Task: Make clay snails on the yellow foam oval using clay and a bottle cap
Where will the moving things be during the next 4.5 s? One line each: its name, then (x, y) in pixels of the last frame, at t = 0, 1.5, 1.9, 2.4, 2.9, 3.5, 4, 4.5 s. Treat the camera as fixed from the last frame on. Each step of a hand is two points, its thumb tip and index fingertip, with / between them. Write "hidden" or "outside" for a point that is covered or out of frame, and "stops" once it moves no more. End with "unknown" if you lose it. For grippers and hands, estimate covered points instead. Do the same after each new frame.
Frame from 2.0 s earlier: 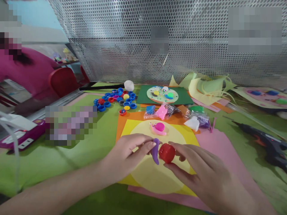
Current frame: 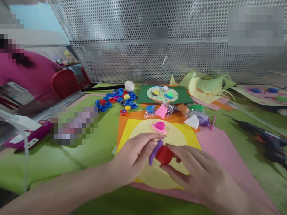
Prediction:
red bottle cap: (164, 155) (167, 161) (165, 160) (167, 149) (165, 146) (164, 142) (167, 142) (165, 145)
purple clay roll: (155, 152) (156, 157) (156, 156) (157, 149) (157, 148) (156, 143) (158, 142) (156, 146)
left hand: (153, 142)/(164, 137) (160, 173)/(173, 131) (158, 169)/(165, 123) (148, 144)/(157, 131) (153, 141)/(155, 146) (152, 137)/(157, 132) (151, 140)/(161, 123) (153, 141)/(164, 128)
right hand: (168, 161)/(169, 153) (171, 171)/(173, 160) (170, 168)/(169, 154) (174, 157)/(169, 142) (175, 153)/(164, 141) (173, 147)/(165, 137) (172, 148)/(167, 138) (172, 152)/(166, 141)

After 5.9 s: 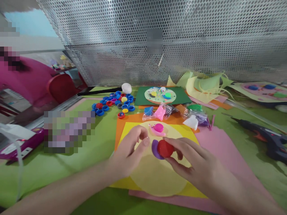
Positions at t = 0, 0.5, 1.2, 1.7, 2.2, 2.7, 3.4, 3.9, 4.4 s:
left hand: (148, 137)/(148, 142) (153, 145)/(148, 156) (155, 155)/(157, 162) (161, 160)/(158, 161) (162, 165)/(157, 163) (159, 159)/(153, 160) (160, 163)/(149, 160) (162, 170)/(147, 165) (157, 161)/(140, 164)
right hand: (171, 155)/(166, 143) (169, 158)/(164, 145) (174, 153)/(169, 142) (171, 156)/(167, 147) (169, 159)/(165, 151) (171, 156)/(165, 144) (170, 157)/(163, 147) (170, 156)/(164, 144) (169, 157)/(161, 145)

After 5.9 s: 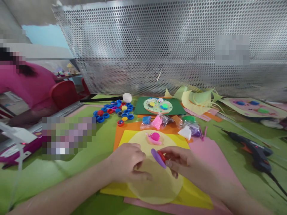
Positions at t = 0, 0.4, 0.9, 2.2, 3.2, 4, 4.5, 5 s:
red bottle cap: (161, 157) (160, 162) (158, 163) (160, 161) stops
purple clay roll: (158, 159) (160, 153) (157, 157) (154, 164) (154, 164) (154, 164) hidden hidden
bag of purple clay: (196, 131) (196, 131) (196, 131) (198, 129) (194, 132) (160, 153) (153, 160) (153, 162)
left hand: (154, 179)/(136, 169) (150, 164)/(147, 142) (151, 171)/(161, 149) (147, 155)/(155, 144) (149, 164)/(159, 157) (149, 151)/(147, 158) (162, 184)/(146, 190) (164, 186)/(145, 192)
right hand: (164, 161)/(158, 157) (164, 161)/(163, 169) (161, 160)/(159, 165) (194, 127)/(196, 125) (190, 127)/(195, 124) (165, 160)/(164, 149) (157, 171)/(158, 178) (160, 171)/(159, 180)

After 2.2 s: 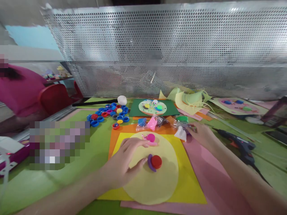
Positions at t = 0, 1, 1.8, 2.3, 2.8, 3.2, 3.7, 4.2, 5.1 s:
bag of purple clay: (191, 128) (187, 131) (155, 154) (147, 160) (147, 163) (157, 162) (156, 162) (156, 165) (154, 166)
left hand: (142, 157)/(150, 145) (145, 166)/(154, 158) (145, 153)/(143, 160) (157, 184)/(142, 191) (159, 185)/(141, 193) (152, 170)/(139, 180) (143, 159)/(137, 164) (146, 164)/(132, 125) (146, 163)/(129, 125)
right hand: (187, 127)/(190, 125) (183, 127)/(188, 124) (160, 160)/(159, 149) (152, 171)/(154, 179) (155, 172)/(155, 180) (170, 166)/(171, 179) (162, 166)/(157, 152) (162, 166)/(157, 157) (158, 171)/(153, 156)

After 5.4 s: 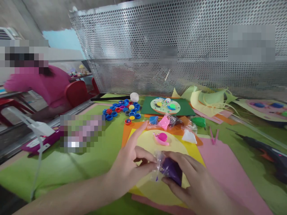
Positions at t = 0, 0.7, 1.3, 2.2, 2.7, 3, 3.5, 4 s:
bag of purple clay: (170, 169) (174, 160) (173, 161) (171, 167) (176, 162) (176, 160) (173, 167) (175, 166)
left hand: (157, 161)/(144, 122) (155, 150)/(156, 140) (157, 155)/(161, 135) (156, 163)/(160, 137) (151, 139)/(150, 125) (156, 156)/(156, 131) (160, 169)/(163, 137) (155, 154)/(152, 127)
right hand: (168, 174)/(165, 156) (176, 163)/(171, 147) (175, 165)/(169, 150) (170, 170)/(164, 155) (175, 164)/(172, 146) (175, 166)/(171, 149) (173, 173)/(164, 156) (175, 170)/(167, 153)

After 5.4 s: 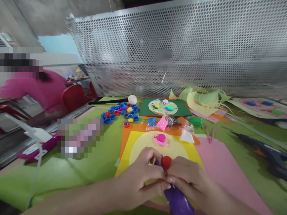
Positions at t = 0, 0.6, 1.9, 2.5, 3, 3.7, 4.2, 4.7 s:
bag of purple clay: (178, 199) (211, 130) (214, 133) stops
bag of white clay: (187, 137) (187, 137) (168, 159) (160, 179) (165, 167) (170, 169) (174, 161) (170, 163)
small purple clay piece: (152, 161) (149, 155) (149, 151) (148, 166) (142, 153) (146, 149) (142, 161) (142, 161)
left hand: (167, 186)/(165, 188) (156, 163)/(160, 158) (162, 169)/(167, 175) (176, 208)/(173, 207) (162, 176)/(160, 186) (150, 168)/(145, 173) (155, 161)/(151, 146) (159, 161)/(141, 121)
right hand: (169, 175)/(175, 191) (200, 126)/(206, 125) (170, 182)/(169, 175) (169, 180)/(166, 188) (183, 173)/(188, 184) (182, 174)/(172, 156) (179, 168)/(167, 155) (170, 168)/(161, 156)

